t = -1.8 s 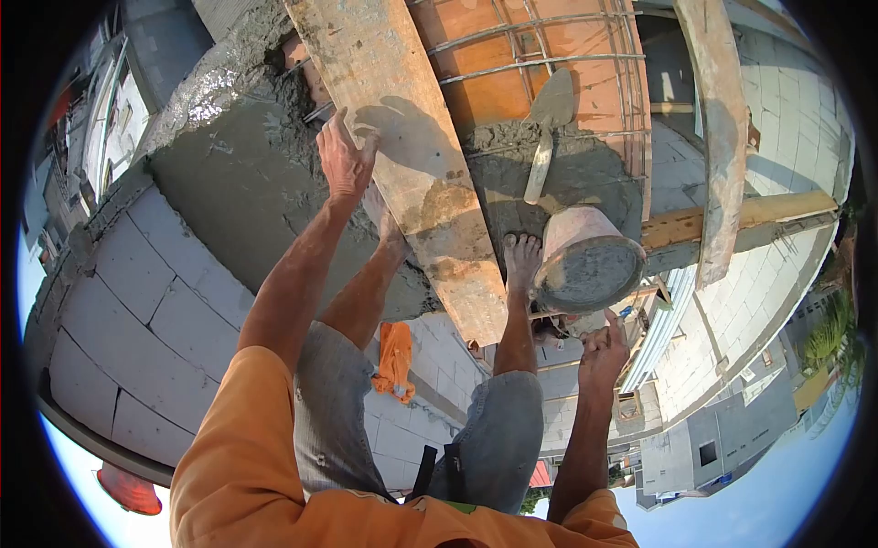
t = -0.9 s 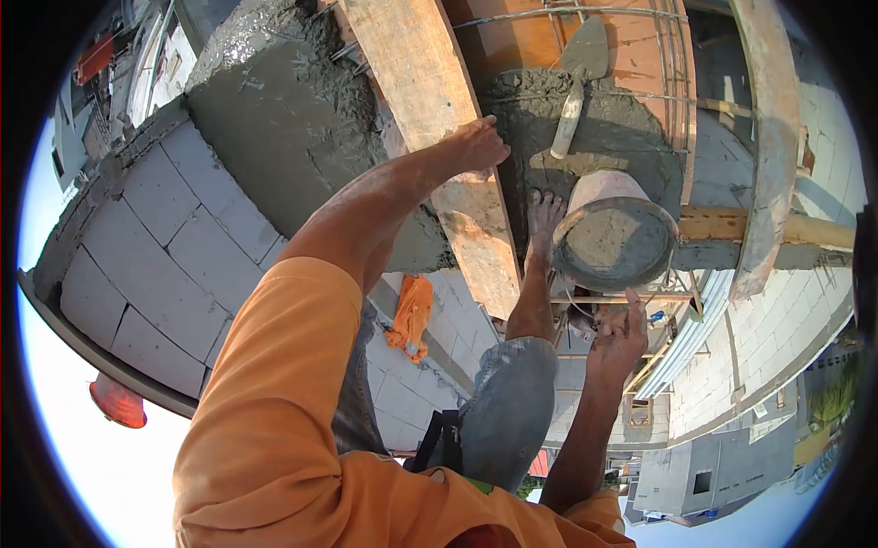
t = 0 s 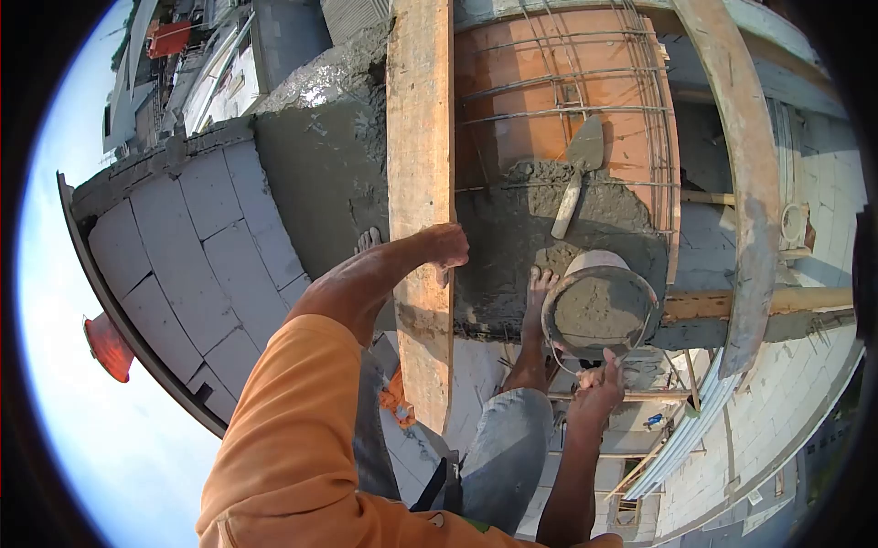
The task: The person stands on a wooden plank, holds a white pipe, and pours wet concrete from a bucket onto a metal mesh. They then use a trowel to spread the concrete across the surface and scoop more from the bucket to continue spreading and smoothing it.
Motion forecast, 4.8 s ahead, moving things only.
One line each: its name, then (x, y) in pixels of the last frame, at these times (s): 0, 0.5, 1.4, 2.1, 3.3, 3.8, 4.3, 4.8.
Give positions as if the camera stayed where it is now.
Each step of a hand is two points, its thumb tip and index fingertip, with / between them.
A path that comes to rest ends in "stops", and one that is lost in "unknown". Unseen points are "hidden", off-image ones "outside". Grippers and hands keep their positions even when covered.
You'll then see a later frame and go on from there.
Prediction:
pink plastic bucket: (599, 307) (586, 302) (591, 299) (580, 298) (399, 263) (416, 336) (413, 263) (420, 192)
wide wooden plank: (421, 178) (376, 181) (380, 205) (330, 168) stops
left hand: (436, 280)/(445, 258) (418, 267)/(416, 268) (415, 266)/(416, 264) (347, 265)/(347, 247) (404, 365)/(411, 378) (313, 464)/(310, 443) (308, 331)/(301, 307) (372, 165)/(361, 183)
right hand: (618, 357)/(606, 348) (610, 358)/(597, 348) (619, 361)/(604, 354) (609, 358)/(598, 350) (465, 352)/(457, 319) (509, 333)/(492, 320) (511, 279)/(496, 256) (489, 209)/(500, 196)

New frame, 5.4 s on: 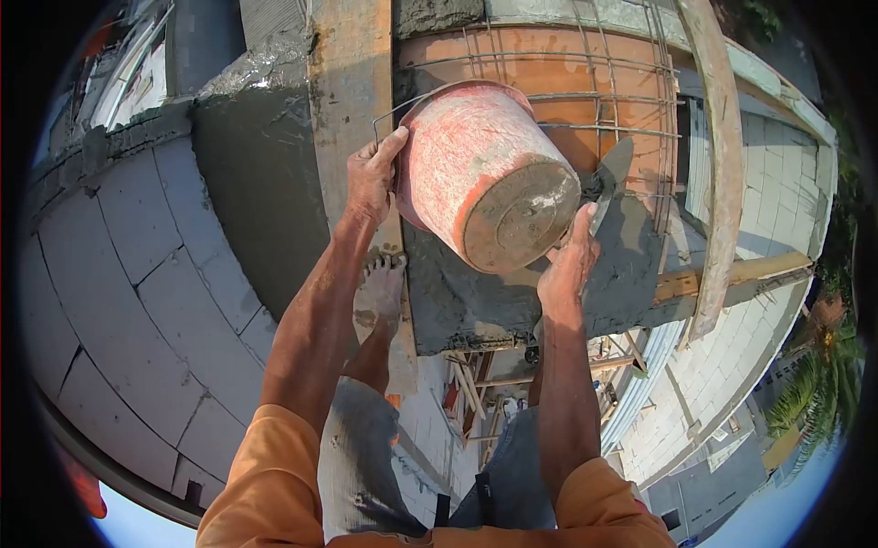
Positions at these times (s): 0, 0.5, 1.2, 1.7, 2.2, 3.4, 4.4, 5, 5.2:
pink plastic bucket: (483, 175) (452, 178) (428, 177) (408, 190) (505, 245) (598, 402) (513, 429) (544, 405) (557, 380)
left hand: (398, 130)/(391, 154) (362, 139)/(371, 155) (344, 151)/(363, 149) (334, 181)/(343, 176) (376, 376)/(328, 408) (198, 331)/(203, 305) (245, 297)/(252, 279) (460, 457)/(460, 420) (489, 384)/(492, 345)
right hand: (592, 205)/(564, 205) (569, 200)/(542, 222) (584, 192)/(547, 218) (581, 231)/(529, 242) (627, 355)/(596, 328) (614, 447)/(606, 442) (533, 458)/(529, 457) (557, 458)/(553, 452) (579, 432)/(575, 420)

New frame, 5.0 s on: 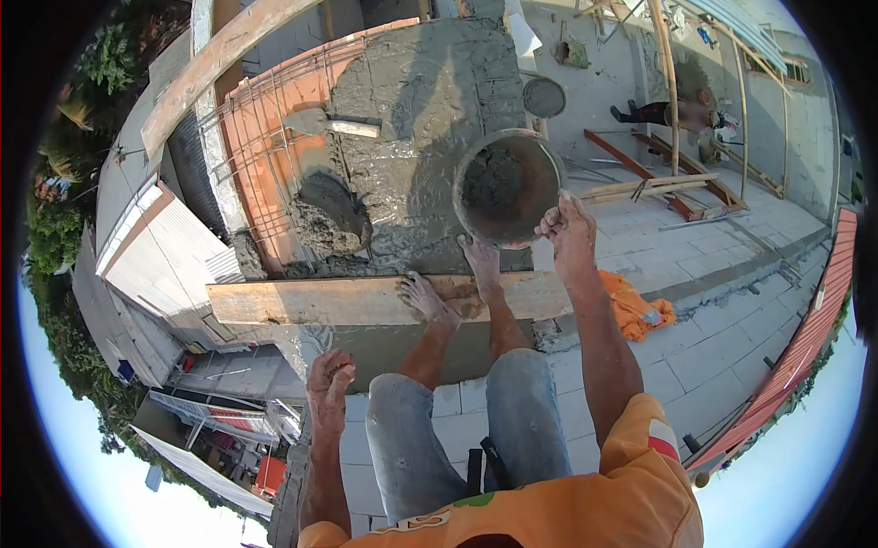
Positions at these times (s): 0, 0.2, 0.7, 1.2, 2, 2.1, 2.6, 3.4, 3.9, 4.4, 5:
pink plastic bucket: (509, 188) (472, 177) (456, 174) (440, 186) stops
metal trowel with pale handle: (329, 125) (329, 125) (329, 125) (329, 125) (315, 184) (335, 218) (309, 179) (322, 247) (352, 236) (380, 239) (364, 224)
left hand: (347, 363)/(339, 346) (323, 320)/(317, 306) (286, 312)/(277, 314) (275, 296)/(269, 306) stops
right hand: (565, 191)/(555, 196) (505, 165)/(496, 167) (478, 168)/(488, 158) (355, 130)/(353, 112) (330, 192)/(322, 178) (353, 215)/(340, 203) (321, 176)/(316, 167) (334, 250)/(338, 237) (364, 250)/(372, 241) (403, 245)/(401, 228) (387, 229)/(378, 215)

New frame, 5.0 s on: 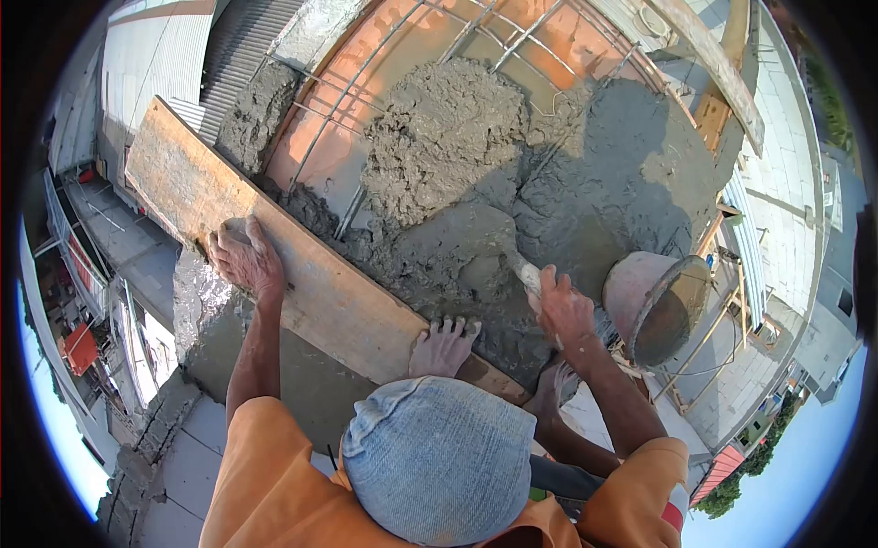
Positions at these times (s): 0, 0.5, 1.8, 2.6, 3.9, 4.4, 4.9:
metal trowel with pale handle: (506, 252) (557, 234) (499, 215) (477, 231) (562, 270) (586, 192) (600, 189)
right hand: (542, 292)/(550, 267) (564, 285)/(586, 279) (513, 271)/(535, 268) (519, 286)/(533, 267) (566, 320)/(582, 315) (591, 242)/(610, 243) (593, 242)/(613, 246)

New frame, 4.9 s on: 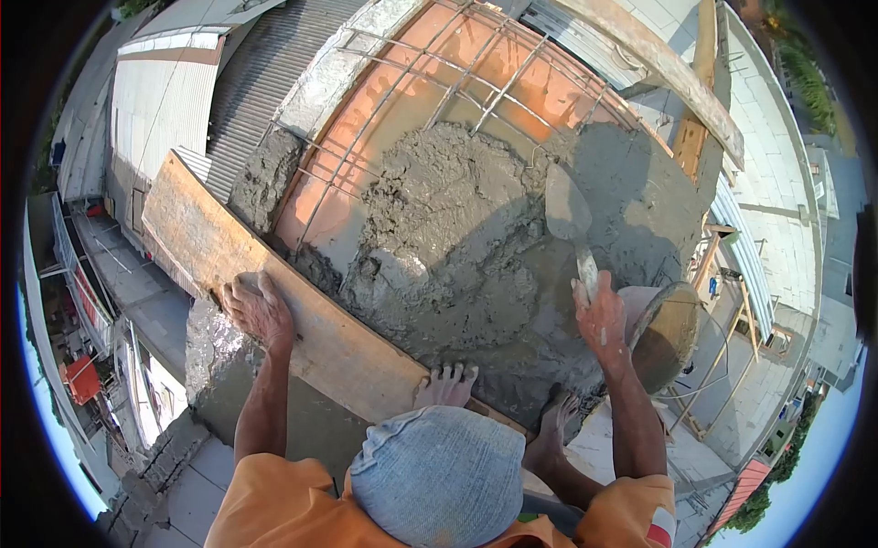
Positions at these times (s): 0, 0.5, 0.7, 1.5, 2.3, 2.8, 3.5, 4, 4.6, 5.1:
metal trowel with pale handle: (576, 233) (476, 198) (416, 223) (390, 298) (445, 264) (479, 289) (525, 267) (475, 316) (476, 303) (497, 306)
right hand: (574, 283)/(594, 284) (483, 242)/(503, 247) (429, 261)/(453, 258) (417, 339)/(439, 330) (472, 319)/(494, 310) (509, 330)/(528, 318) (539, 325)/(557, 303) (513, 351)/(521, 328) (508, 348)/(523, 318) (503, 346)/(520, 331)

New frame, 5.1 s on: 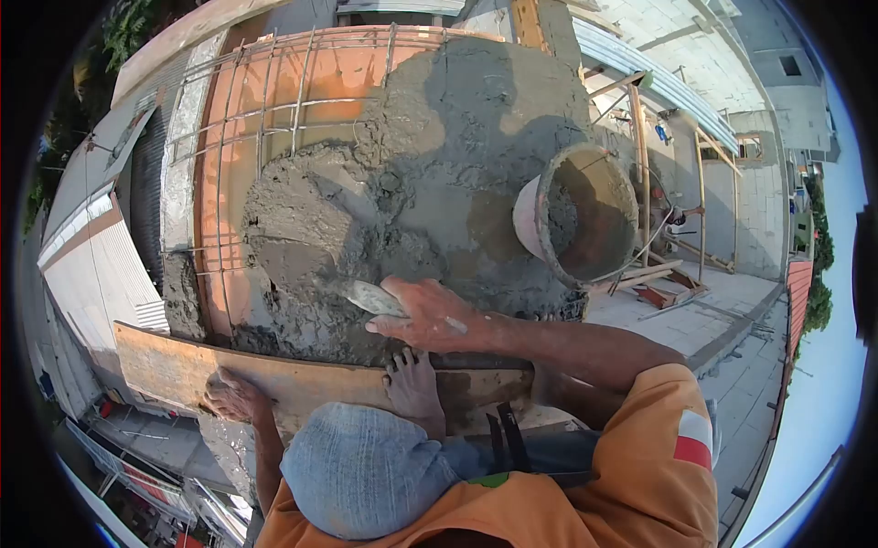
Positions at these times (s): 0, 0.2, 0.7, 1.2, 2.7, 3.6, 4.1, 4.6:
pink plastic bucket: (578, 215) (578, 215) (578, 215) (579, 217) (604, 210) (589, 216) (585, 213) (599, 220)
metal trowel with pale handle: (354, 292) (477, 143) (699, 232) (682, 253) (619, 212) (592, 236) (592, 237) (610, 196)
left hand: (222, 364)/(207, 382) (226, 360)/(208, 378) (628, 258)/(571, 149) (558, 207)/(526, 179) (610, 159)/(612, 149) (598, 161)/(601, 158) (592, 155)/(592, 155) (614, 166)/(615, 161)
right hand: (377, 323)/(397, 299) (542, 242)/(553, 201) (684, 273)/(679, 279) (674, 293)/(667, 297) (635, 258)/(646, 225) (620, 275)/(625, 243) (624, 275)/(626, 244) (629, 243)/(638, 206)

